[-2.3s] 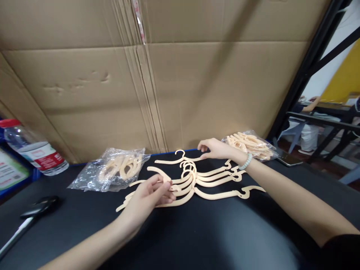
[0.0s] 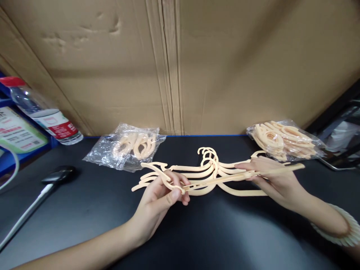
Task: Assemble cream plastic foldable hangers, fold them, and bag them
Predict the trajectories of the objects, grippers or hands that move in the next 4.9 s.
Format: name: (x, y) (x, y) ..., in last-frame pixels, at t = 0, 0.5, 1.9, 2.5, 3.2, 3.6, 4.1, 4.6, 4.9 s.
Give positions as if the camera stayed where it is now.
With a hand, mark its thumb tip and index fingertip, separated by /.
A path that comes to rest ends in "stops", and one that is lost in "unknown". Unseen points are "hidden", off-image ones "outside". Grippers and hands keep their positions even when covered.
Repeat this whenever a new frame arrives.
cream foldable hanger: (243, 176) (245, 180) (222, 180) (217, 185) (219, 160) (213, 153) (216, 157) stops
cream foldable hanger: (217, 184) (217, 184) (217, 184) (217, 184) (217, 155) (212, 150) (212, 153) stops
cream foldable hanger: (217, 175) (217, 175) (217, 175) (217, 175) (215, 152) (212, 148) stops
cream foldable hanger: (217, 169) (217, 169) (217, 169) (217, 169) (214, 150) (211, 145) stops
cream foldable hanger: (214, 163) (214, 163) (214, 163) (214, 163) (212, 148) (210, 143) stops
cream hooked hanger end piece: (163, 177) (165, 178) (152, 207) (150, 193) (163, 172) (161, 168) (160, 171) stops
left hand: (183, 190)/(180, 191) (183, 191)/(177, 191) (209, 266)/outside (194, 235)/(210, 236) (191, 212)/(201, 193) (189, 210)/(198, 189) (188, 206)/(198, 189) stops
right hand: (248, 174)/(236, 172) (249, 175)/(236, 169) (238, 187)/(232, 184) (230, 197)/(217, 178) (237, 164)/(228, 160) (236, 169)/(222, 161) (236, 167)/(240, 173) (250, 161)/(257, 169) (246, 165)/(256, 170)

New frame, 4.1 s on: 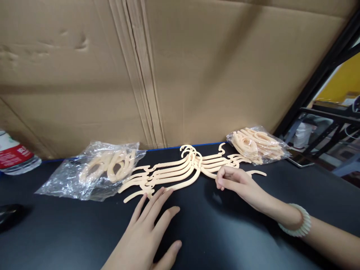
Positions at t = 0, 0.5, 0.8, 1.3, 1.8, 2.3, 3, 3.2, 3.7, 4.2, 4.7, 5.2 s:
cream foldable hanger: (200, 169) (200, 169) (200, 169) (200, 169) (200, 169) (200, 169) (200, 169) (201, 169) (201, 169) (205, 158) (214, 150) (196, 175)
cream hooked hanger end piece: (139, 194) (139, 194) (139, 194) (139, 194) (139, 194) (139, 194) (139, 194) (140, 195) (144, 194) (148, 190) (144, 179) (164, 203)
left hand: (171, 234)/(181, 211) (171, 234)/(181, 209) (172, 234)/(182, 209) (174, 239)/(181, 217) (175, 239)/(183, 221) (177, 239)/(185, 219) (175, 241)/(186, 224) (175, 244)/(187, 230) (174, 250)/(190, 238) (173, 236)/(184, 227) (157, 204)/(148, 180) (173, 227)/(179, 198)
right hand: (217, 180)/(222, 185) (229, 173)/(236, 180) (225, 177)/(235, 182) (231, 166)/(237, 175) (241, 159)/(248, 168) (241, 173)/(248, 181) (227, 174)/(228, 180) (228, 177)/(235, 178) (223, 180)/(224, 180) (226, 175)/(227, 175) (231, 172)/(229, 169) (221, 195)/(217, 193)

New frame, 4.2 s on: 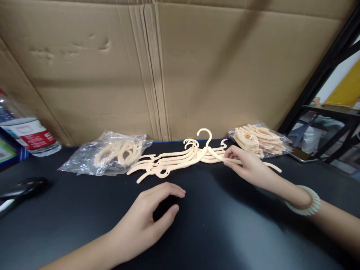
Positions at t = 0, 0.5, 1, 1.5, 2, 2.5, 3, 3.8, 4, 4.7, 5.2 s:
cream foldable hanger: (206, 149) (215, 140) (197, 163) (198, 161) (192, 157) (194, 163) (198, 174) (195, 205) (194, 203) (198, 210) (194, 203)
cream hooked hanger end piece: (153, 173) (150, 161) (167, 187) (164, 179) (161, 179) (156, 172) (159, 174) (176, 181) (178, 181) hidden hidden
left hand: (175, 204)/(185, 198) (162, 178)/(154, 161) (175, 198)/(181, 176) (172, 180)/(173, 172) (170, 180)/(172, 172) (165, 174)/(162, 169) (167, 176)/(163, 173) (178, 185)/(178, 184) (179, 187)/(178, 184) (190, 203)/(195, 184) (189, 194)/(187, 185)
right hand: (226, 160)/(227, 161) (230, 155)/(228, 153) (220, 176)/(216, 175) (232, 160)/(231, 160) (224, 171)/(215, 149) (228, 167)/(217, 169) (231, 173)/(224, 173) (220, 189)/(217, 179) (221, 214)/(206, 204) (228, 250)/(192, 207) (217, 214)/(198, 192)

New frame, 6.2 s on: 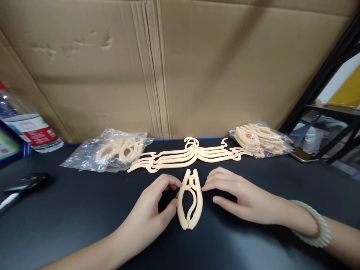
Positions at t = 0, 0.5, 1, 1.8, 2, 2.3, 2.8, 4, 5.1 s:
cream foldable hanger: (197, 156) (197, 156) (197, 156) (197, 156) (197, 156) (197, 156) (197, 156) (193, 166) (198, 154)
left hand: (178, 197)/(185, 188) (177, 197)/(186, 189) (174, 190)/(180, 185) (175, 191)/(180, 190) (176, 191)/(180, 190) (175, 191)/(179, 192) (174, 193)/(179, 192) (184, 219)/(194, 183) (168, 175)/(171, 183)
right hand: (215, 199)/(200, 193) (217, 208)/(194, 187) (219, 202)/(202, 188) (218, 201)/(202, 187) (218, 200)/(202, 187) (218, 200)/(202, 188) (226, 166)/(217, 157) (222, 170)/(215, 169) (233, 154)/(231, 154)

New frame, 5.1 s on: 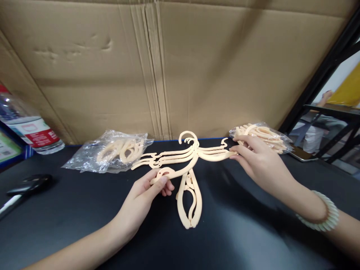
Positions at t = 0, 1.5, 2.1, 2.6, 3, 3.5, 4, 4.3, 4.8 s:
cream foldable hanger: (198, 154) (198, 158) (203, 197) (188, 206) (194, 205) (197, 199) (199, 194) (203, 199) (213, 188)
left hand: (169, 175)/(171, 183) (168, 177)/(163, 190) (173, 181)/(168, 189) (178, 180)/(177, 189) (182, 187)/(182, 185) (186, 204)/(192, 195) (186, 204)/(197, 189) (183, 211)/(198, 191) (177, 210)/(194, 202)
right hand: (233, 154)/(230, 153) (229, 155)/(226, 155) (227, 160)/(232, 160) (221, 204)/(200, 197) (223, 220)/(194, 199) (227, 221)/(197, 192) (226, 221)/(203, 198) (224, 220)/(198, 197) (218, 192)/(205, 181)

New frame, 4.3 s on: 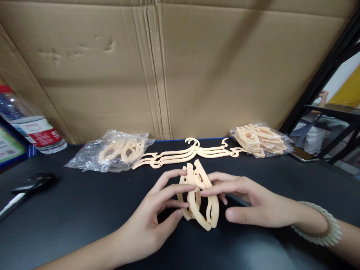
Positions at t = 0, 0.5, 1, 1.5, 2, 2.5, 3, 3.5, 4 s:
cream foldable hanger: (188, 195) (189, 195) (187, 193) (187, 186) stops
cream foldable hanger: (203, 197) (213, 187) (210, 190) (207, 180) stops
cream foldable hanger: (197, 152) (197, 152) (197, 152) (197, 152) (197, 152) (197, 152) (197, 152) (197, 154) (199, 142)
left hand: (184, 209)/(199, 189) (178, 208)/(194, 201) (183, 226)/(199, 212) (181, 229)/(198, 205) (182, 223)/(196, 198) (170, 179)/(170, 173) (171, 182)/(172, 184) (171, 181)/(172, 184) (169, 180)/(169, 182)
right hand: (224, 218)/(199, 195) (218, 191)/(205, 181) (224, 217)/(203, 188) (220, 204)/(202, 188) (219, 189)/(208, 182) (229, 158)/(222, 151) (229, 159)/(221, 155) (224, 159)/(219, 158) (226, 153)/(225, 154)

